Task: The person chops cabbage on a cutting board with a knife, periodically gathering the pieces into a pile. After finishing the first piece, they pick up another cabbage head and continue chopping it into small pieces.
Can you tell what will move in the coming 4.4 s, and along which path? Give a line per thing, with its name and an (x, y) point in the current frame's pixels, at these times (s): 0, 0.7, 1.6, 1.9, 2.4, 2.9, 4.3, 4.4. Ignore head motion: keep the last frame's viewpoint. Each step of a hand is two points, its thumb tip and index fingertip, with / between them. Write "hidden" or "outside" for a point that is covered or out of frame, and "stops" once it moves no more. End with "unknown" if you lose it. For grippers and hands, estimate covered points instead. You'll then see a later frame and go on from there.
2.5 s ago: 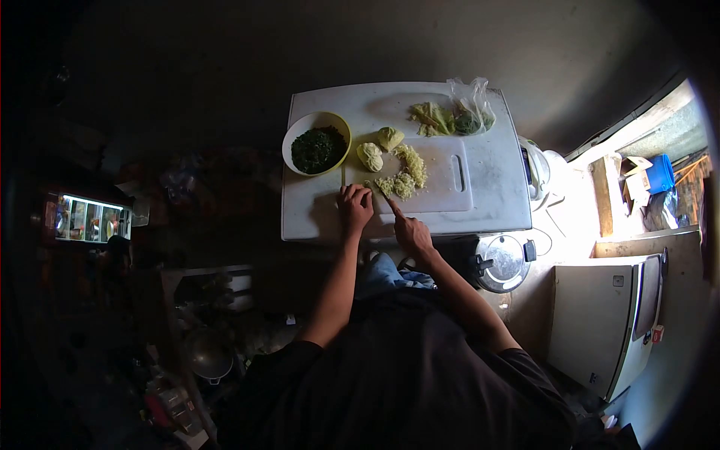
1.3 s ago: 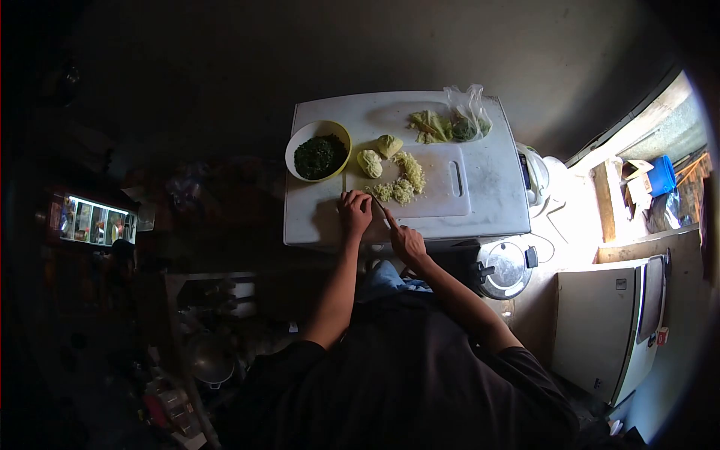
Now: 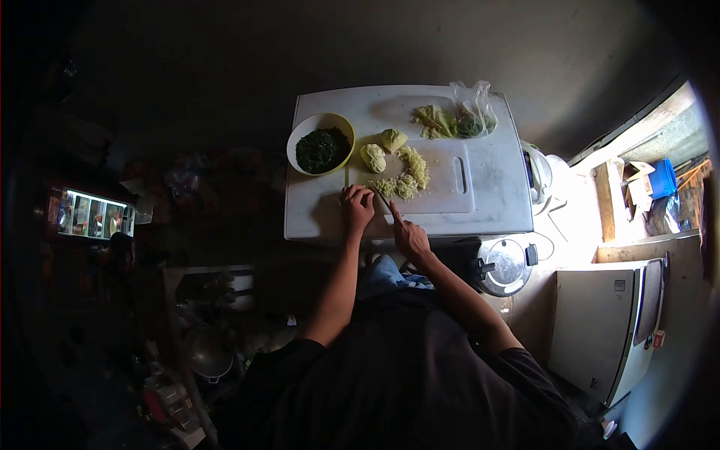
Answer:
small kitchen knife: (388, 204) (383, 204) (375, 207) (368, 207) (387, 209) (413, 198) (422, 185) (423, 183)
pile of chopped cabbage: (407, 178) (407, 178) (407, 178) (407, 178) (407, 178) (413, 168) (416, 159) (416, 159)
left hand: (371, 191)/(369, 191) (369, 193)/(369, 192) (361, 191)/(359, 186) (361, 191)/(358, 183) (385, 195)/(385, 185) (404, 190)/(404, 176) (416, 202)/(400, 170) (416, 200)/(400, 168)
right hand: (398, 225)/(394, 197) (393, 229)/(387, 201) (378, 211)/(385, 210) (370, 212)/(375, 209) (385, 212)/(391, 213) (414, 205)/(419, 204) (433, 186)/(430, 184) (431, 188)/(430, 186)

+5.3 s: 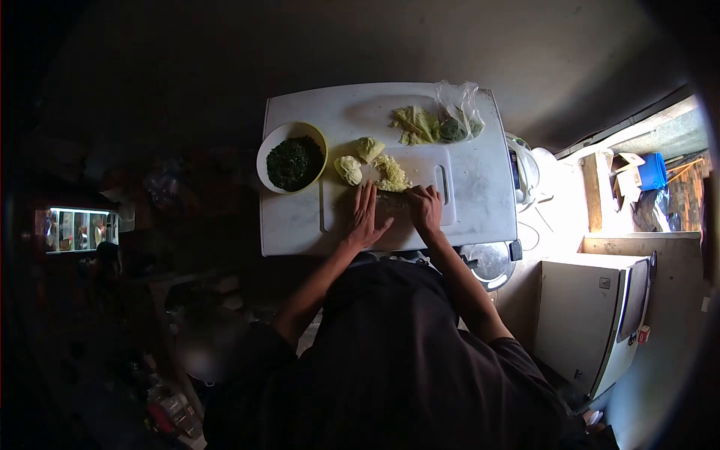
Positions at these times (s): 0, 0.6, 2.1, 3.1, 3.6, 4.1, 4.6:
small kitchen knife: (399, 193) (397, 188) (396, 185) (401, 192) (401, 196) (380, 217) (394, 207)
pile of chopped cabbage: (391, 177) (391, 177) (391, 177) (383, 189) (381, 195) stops
left hand: (391, 217)/(374, 183) (394, 218)/(372, 181) (392, 216)/(369, 180) (366, 216)/(364, 211) (373, 201)/(367, 197) (365, 215)/(354, 195) (382, 226)/(369, 193)
right hand: (409, 195)/(405, 191) (409, 192)/(403, 188) (408, 186)/(403, 184) (415, 198)/(413, 196) (411, 203)/(411, 200) (392, 224)/(391, 220) (407, 212)/(404, 209)

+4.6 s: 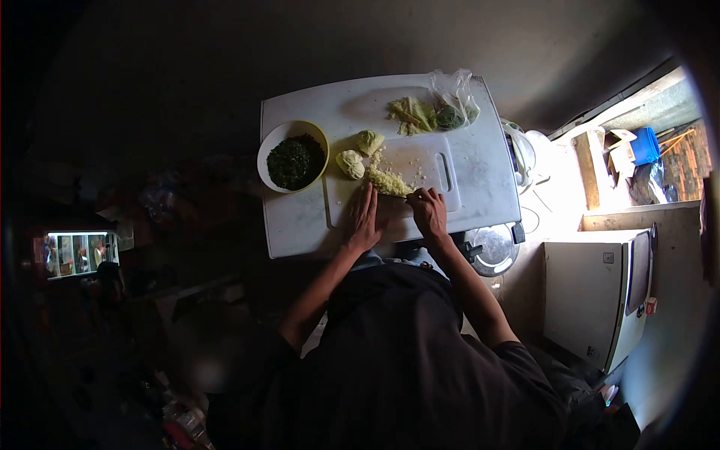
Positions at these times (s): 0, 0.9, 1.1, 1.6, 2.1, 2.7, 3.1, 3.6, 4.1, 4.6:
small kitchen knife: (399, 197) (395, 186) (395, 185) (393, 180) (391, 176) (391, 179) (384, 172) (382, 169) (379, 166) (387, 174)
left hand: (390, 217)/(374, 185) (393, 216)/(368, 182) (394, 217)/(366, 183) (393, 215)/(366, 181) stops
right hand: (413, 200)/(409, 199) (407, 187)/(403, 183) (406, 188)/(402, 185) (404, 181)/(399, 177) (402, 174)/(398, 171) (401, 174)/(397, 173) (395, 168)/(392, 166) (394, 164)/(388, 163) (390, 160)/(386, 160) (398, 170)/(396, 170)

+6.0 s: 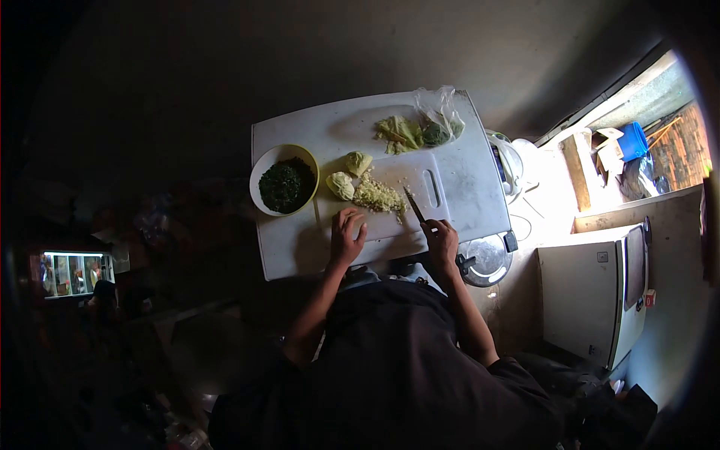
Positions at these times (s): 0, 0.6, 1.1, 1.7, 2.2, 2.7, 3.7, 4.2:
small kitchen knife: (417, 211) (404, 217) (390, 212) (383, 216) (384, 209) (386, 209) (386, 205) (387, 202)
left hand: (364, 223)/(360, 213) (367, 225)/(361, 217) (366, 225)/(356, 210) (383, 242)/(357, 211) (388, 240)/(360, 208) unknown
right hand: (424, 223)/(428, 221) (407, 225)/(410, 225) (398, 222)/(400, 219) (396, 215)/(391, 213) (397, 208)/(392, 206) (397, 208)/(392, 205) (399, 200)/(393, 200) (399, 200)/(394, 198)

